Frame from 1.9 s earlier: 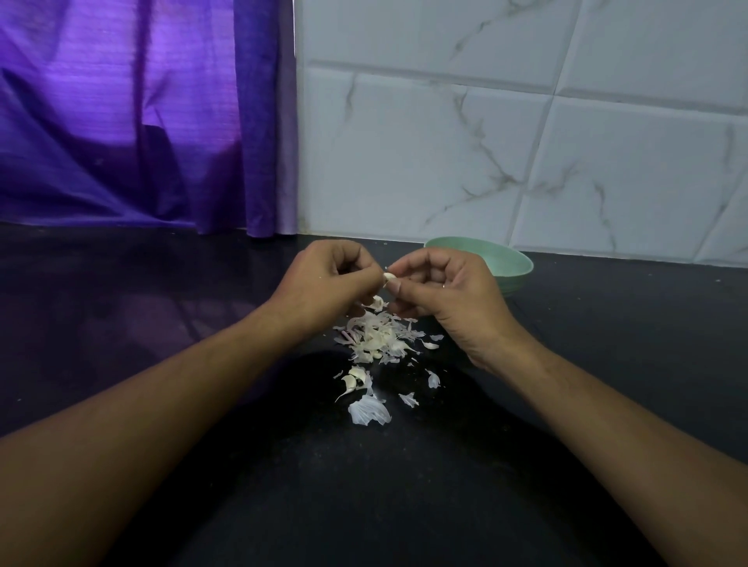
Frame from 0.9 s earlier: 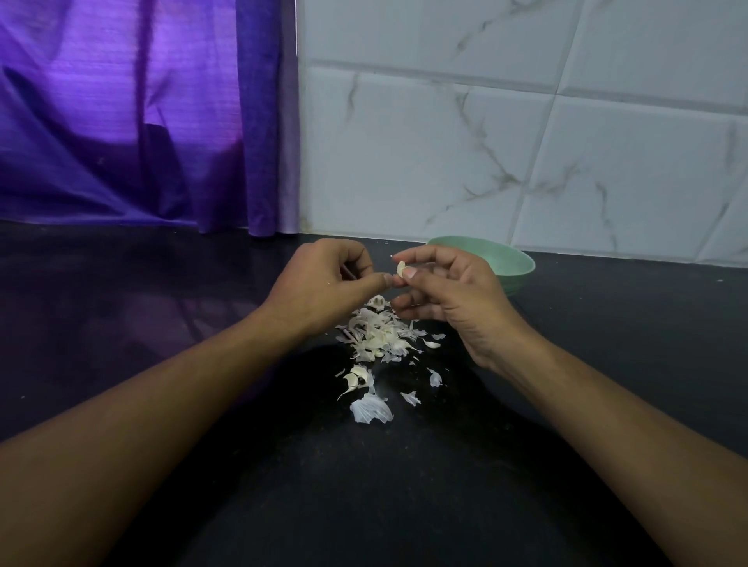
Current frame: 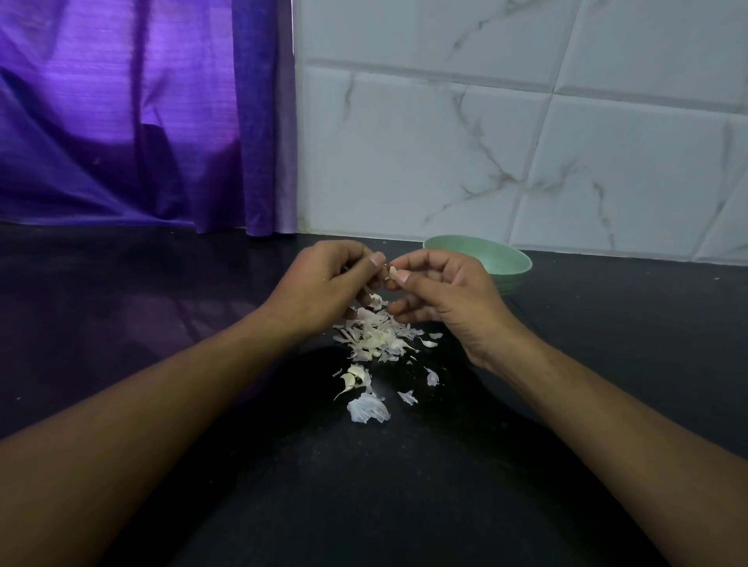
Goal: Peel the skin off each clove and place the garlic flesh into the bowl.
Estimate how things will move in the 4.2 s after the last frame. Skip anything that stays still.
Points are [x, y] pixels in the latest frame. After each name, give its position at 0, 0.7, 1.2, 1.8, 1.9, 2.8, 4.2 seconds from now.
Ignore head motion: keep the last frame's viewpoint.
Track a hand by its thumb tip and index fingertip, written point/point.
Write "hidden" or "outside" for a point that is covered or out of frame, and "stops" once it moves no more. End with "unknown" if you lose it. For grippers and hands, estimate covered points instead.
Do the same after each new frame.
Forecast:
left hand: [379, 258]/[382, 281] [386, 275]/[384, 281] [383, 275]/[387, 277] [389, 274]/[387, 273] [386, 271]/[387, 271] [386, 277]/[382, 284] [388, 262]/[378, 280]

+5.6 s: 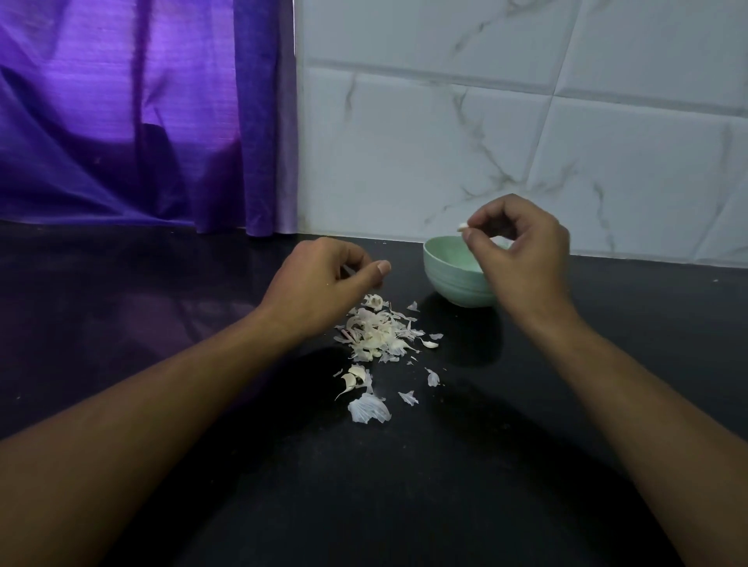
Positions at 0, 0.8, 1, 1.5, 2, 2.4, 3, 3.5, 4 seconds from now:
small garlic clove: hidden [361, 373] [371, 346] [380, 313] [385, 308] [381, 307] [388, 291] [392, 292] [397, 286]
left hand: [388, 259]/[377, 286] [356, 324]/[362, 329] [352, 335]/[363, 337] [360, 330]/[366, 330] [381, 305]/[371, 309] [371, 313]/[358, 306] [388, 305]/[380, 308] [390, 294]/[383, 289] [397, 292]/[385, 289]
right hand: [469, 230]/[473, 228] [369, 367]/[369, 346] [374, 349]/[377, 347] [384, 313]/[384, 314] [386, 316]/[387, 303] [397, 315]/[393, 296] [387, 297]/[395, 293] [391, 301]/[395, 290] [397, 294]/[400, 286]

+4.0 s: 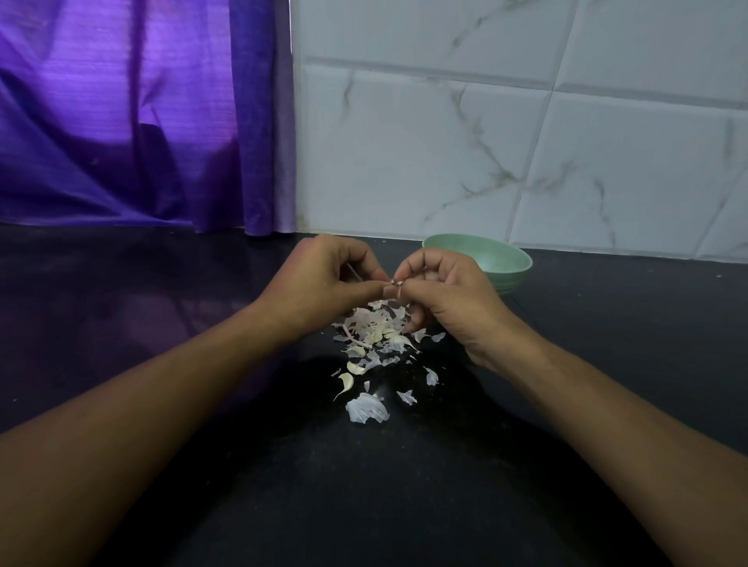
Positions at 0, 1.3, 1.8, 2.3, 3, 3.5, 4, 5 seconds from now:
small garlic clove: [395, 284] [387, 283] [390, 293] [391, 279] [390, 273] [388, 272] [390, 268] [392, 262]
left hand: [395, 290]/[383, 288] [394, 291]/[380, 283] [392, 305]/[382, 295] [391, 284]/[382, 281] [391, 277]/[381, 278] [383, 278]/[380, 282] [384, 273]/[382, 278] [389, 271]/[366, 290]
right hand: [395, 292]/[398, 284] [391, 291]/[391, 290] [393, 304]/[392, 305] [395, 287]/[387, 289] [396, 278]/[390, 280] [396, 277]/[394, 277] [397, 273]/[394, 273] [398, 265]/[393, 273]

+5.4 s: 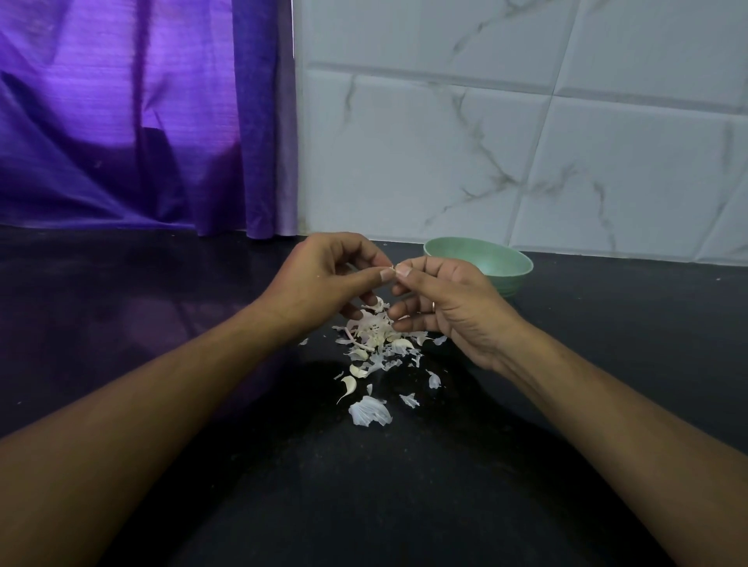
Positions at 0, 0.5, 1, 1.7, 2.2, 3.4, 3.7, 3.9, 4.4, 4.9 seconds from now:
small garlic clove: [395, 270] [393, 276] [394, 270] [381, 267] [397, 275] [403, 259] [398, 263] [399, 271] [398, 271] [423, 244]
left hand: [390, 274]/[385, 273] [388, 281]/[388, 280] [393, 270]/[387, 268] [380, 273]/[374, 267] [400, 277]/[383, 298] [384, 267]/[391, 285] stops
right hand: [397, 272]/[389, 280] [397, 281]/[394, 281] [394, 280]/[387, 283] [401, 292]/[409, 291] [383, 297]/[393, 278] [409, 264]/[406, 257] [414, 267]/[400, 258] [407, 271]/[413, 266] [406, 271]/[413, 264] [426, 250]/[430, 243]

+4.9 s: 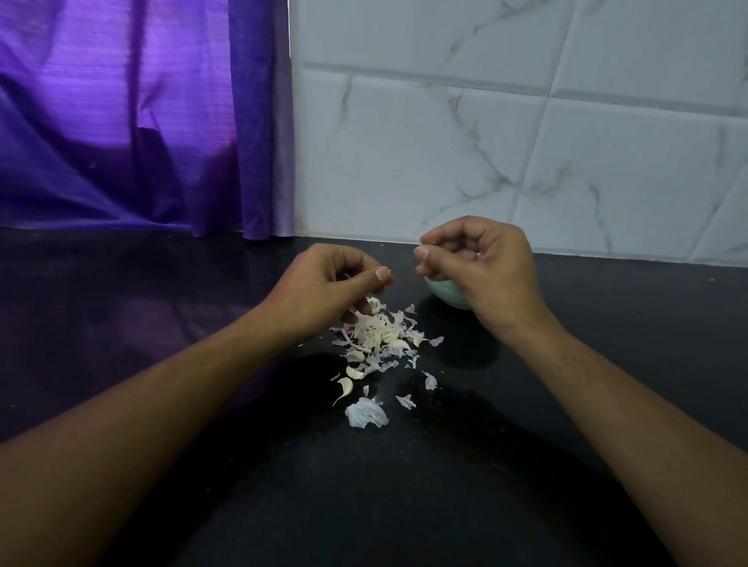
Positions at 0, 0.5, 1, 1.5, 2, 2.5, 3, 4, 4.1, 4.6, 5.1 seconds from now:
small garlic clove: [354, 373] [354, 373] [354, 373] [355, 374] [387, 291] [384, 282] [394, 266] [379, 259] [378, 263] [385, 273] [388, 277]
left hand: [384, 271]/[387, 284] [384, 270]/[387, 279] [368, 255]/[340, 279] [364, 270]/[365, 275] [387, 290]/[382, 287] [387, 288]/[382, 281] [393, 271]/[393, 267] [375, 259]/[379, 258] [374, 262]/[379, 258] [382, 273]/[381, 269] [389, 279]/[380, 268]
right hand: [422, 251]/[426, 245] [488, 245]/[476, 236] [371, 336]/[374, 330] [361, 375]/[358, 372] [391, 300]/[387, 293] [391, 289]/[389, 295] [395, 276]/[399, 277] [387, 305]/[390, 303] [389, 302]/[389, 298] [390, 285]/[393, 267] [389, 289]/[387, 279]

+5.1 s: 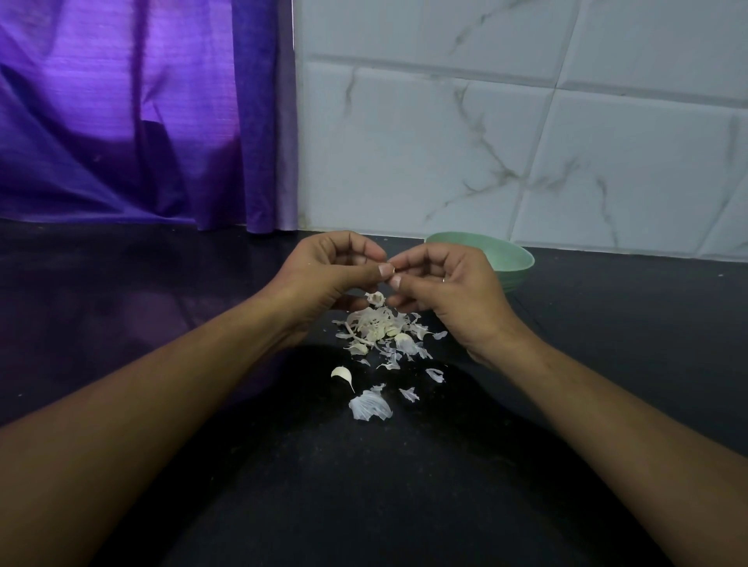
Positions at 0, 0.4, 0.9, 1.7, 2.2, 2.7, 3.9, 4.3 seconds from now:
left hand: [393, 272]/[384, 261] [391, 272]/[384, 253] [395, 263]/[386, 251] [394, 272]/[392, 274] [388, 264]/[387, 272] [389, 262]/[387, 269] [382, 263]/[383, 270] [384, 261]/[386, 265]

